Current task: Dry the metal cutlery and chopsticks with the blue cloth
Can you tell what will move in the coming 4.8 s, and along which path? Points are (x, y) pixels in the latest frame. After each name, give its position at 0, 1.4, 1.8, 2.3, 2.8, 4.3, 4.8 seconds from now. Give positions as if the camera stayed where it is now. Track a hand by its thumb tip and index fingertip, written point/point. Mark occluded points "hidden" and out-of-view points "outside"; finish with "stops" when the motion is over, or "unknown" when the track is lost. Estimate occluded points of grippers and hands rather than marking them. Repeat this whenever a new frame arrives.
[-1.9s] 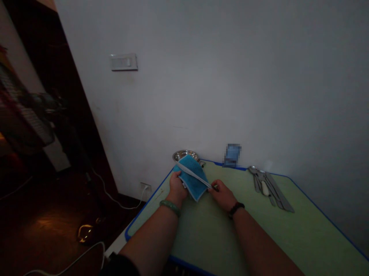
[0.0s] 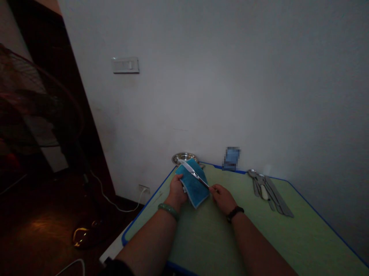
right hand: (210, 188)/(211, 194) (208, 193)/(205, 190) (207, 193)/(203, 190) (207, 193)/(205, 190) (208, 192)/(211, 192) (210, 189)/(210, 195) (211, 188)/(209, 192)

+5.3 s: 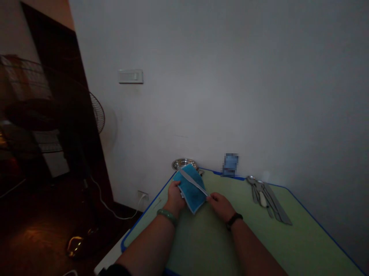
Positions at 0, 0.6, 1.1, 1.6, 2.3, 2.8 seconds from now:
metal table knife: (197, 185) (196, 186) (197, 189) (198, 190) (211, 185) (222, 181)
right hand: (208, 197)/(208, 202) (207, 199)/(205, 199) (208, 203)/(204, 197) (212, 204)/(213, 206) (219, 198)/(221, 203) (229, 195)/(229, 199)

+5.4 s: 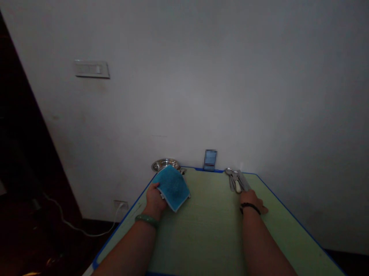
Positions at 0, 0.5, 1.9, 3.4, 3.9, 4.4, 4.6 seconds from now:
right hand: (245, 192)/(247, 194) (245, 192)/(247, 192) (246, 194)/(243, 193) (210, 197)/(209, 192) (206, 195)/(205, 193) (190, 193)/(192, 191) (188, 198)/(186, 194)

